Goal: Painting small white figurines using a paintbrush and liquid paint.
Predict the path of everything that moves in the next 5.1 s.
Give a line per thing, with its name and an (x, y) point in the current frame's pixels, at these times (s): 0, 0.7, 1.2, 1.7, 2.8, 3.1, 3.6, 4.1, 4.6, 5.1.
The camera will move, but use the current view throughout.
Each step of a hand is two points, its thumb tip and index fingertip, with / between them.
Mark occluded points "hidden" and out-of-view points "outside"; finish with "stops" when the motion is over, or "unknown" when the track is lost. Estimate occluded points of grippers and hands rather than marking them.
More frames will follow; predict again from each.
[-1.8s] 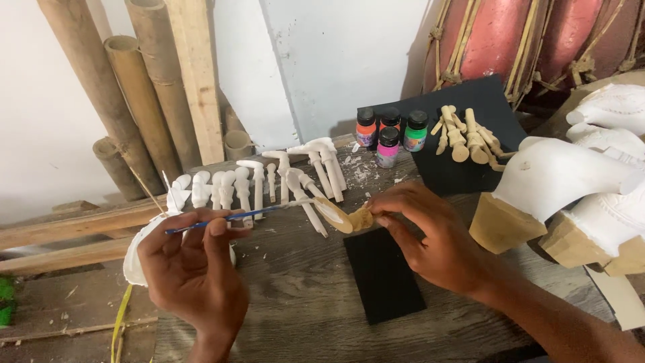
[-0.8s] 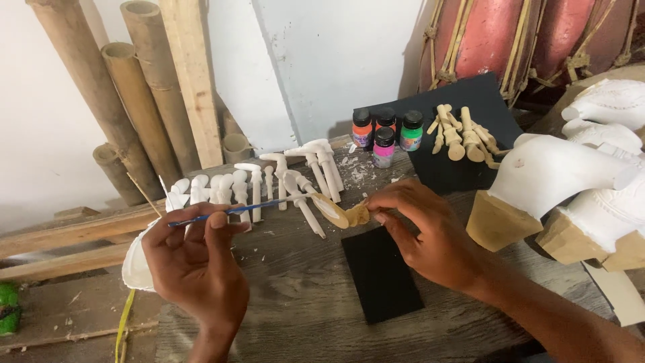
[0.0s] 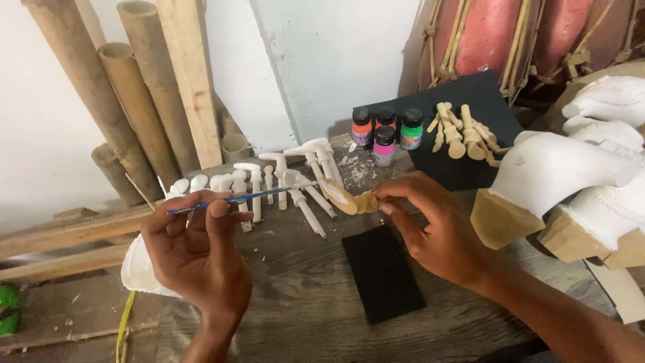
thin blue paintbrush: (244, 198) (245, 196) (246, 197) (250, 201) (243, 198) (244, 199) (251, 203) (245, 199) (255, 205) (255, 206)
carved wooden figurine leg, partly painted white: (351, 203) (350, 205) (349, 206) (350, 207) (350, 208) (350, 208) (351, 207) (350, 206) (353, 209) (360, 192)
left hand: (215, 203)/(190, 206) (214, 200)/(191, 203) (221, 203)/(197, 204) (223, 207)/(198, 209) (210, 206)/(189, 203) (212, 206)/(190, 205) (223, 208)/(200, 206) (212, 207)/(190, 206) (226, 212)/(202, 210) (226, 212)/(203, 210)
right hand: (384, 207)/(377, 197) (383, 207)/(376, 200) (383, 207)/(376, 200) (383, 207)/(376, 200) (384, 208)/(376, 201) (383, 208)/(376, 202) (380, 211)/(374, 201) (381, 210)/(376, 203) (375, 217)/(370, 202) (381, 212)/(374, 198)

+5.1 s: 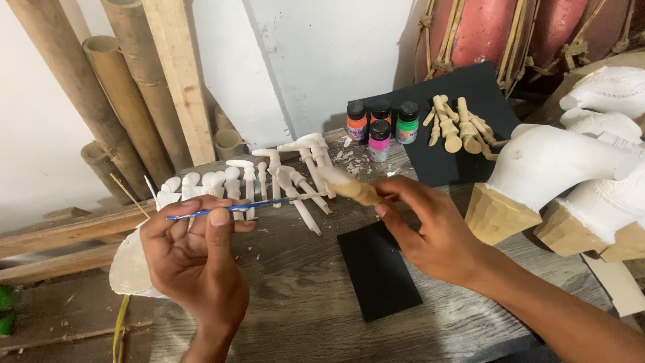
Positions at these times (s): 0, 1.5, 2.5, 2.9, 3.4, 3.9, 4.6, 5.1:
thin blue paintbrush: (246, 206) (252, 207) (248, 201) (251, 202) (254, 193) (253, 164) (262, 171) (268, 172)
carved wooden figurine leg, partly painted white: (355, 190) (353, 198) (354, 198) (355, 196) (356, 191) (356, 159) (355, 175) (360, 174)
left hand: (216, 212)/(192, 211) (223, 214)/(202, 211) (215, 211)/(195, 208) (218, 210)/(198, 207) (224, 199)/(203, 196) (227, 167)/(207, 164) (235, 174)/(217, 170) (239, 172)/(222, 170)
right hand: (376, 210)/(370, 196) (380, 208)/(372, 190) (381, 207)/(375, 190) (382, 205)/(376, 188) (381, 199)/(377, 185) (378, 173)/(375, 156) (378, 186)/(371, 173) (380, 184)/(373, 172)

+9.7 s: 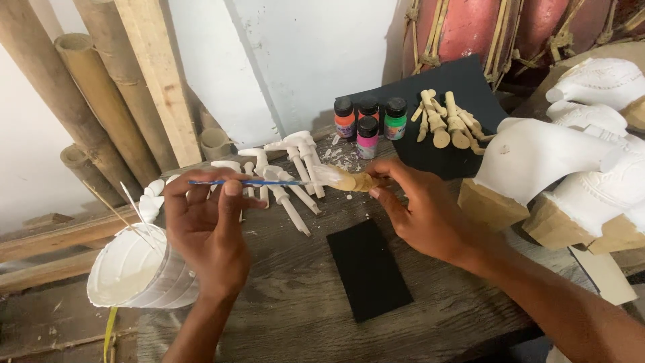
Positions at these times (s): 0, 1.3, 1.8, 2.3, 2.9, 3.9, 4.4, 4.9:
thin blue paintbrush: (258, 183) (246, 170) (255, 176) (263, 179) (258, 177) (268, 182) (262, 179) (254, 179)
left hand: (227, 181)/(207, 177) (209, 173)/(192, 168) (223, 177)/(204, 171) (233, 179)/(213, 174) (226, 180)/(205, 174) (237, 183)/(217, 177) (233, 181)/(213, 174) (221, 182)/(200, 174)

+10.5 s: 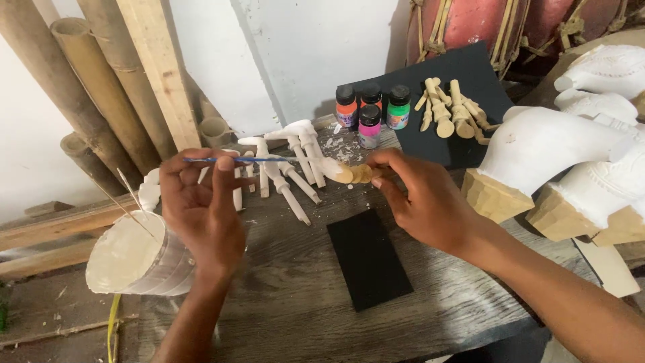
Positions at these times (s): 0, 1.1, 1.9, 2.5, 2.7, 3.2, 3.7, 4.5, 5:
thin blue paintbrush: (254, 159) (258, 166) (266, 169) (257, 166) (269, 176) (269, 172) (264, 171) (262, 168) (268, 173)
left hand: (221, 157)/(203, 155) (231, 167)/(212, 162) (235, 168)/(215, 163) (227, 167)/(205, 161) (245, 178)/(229, 175) (242, 174)/(224, 169) (236, 173)/(220, 168) (235, 171)/(219, 167) (245, 176)/(228, 171)

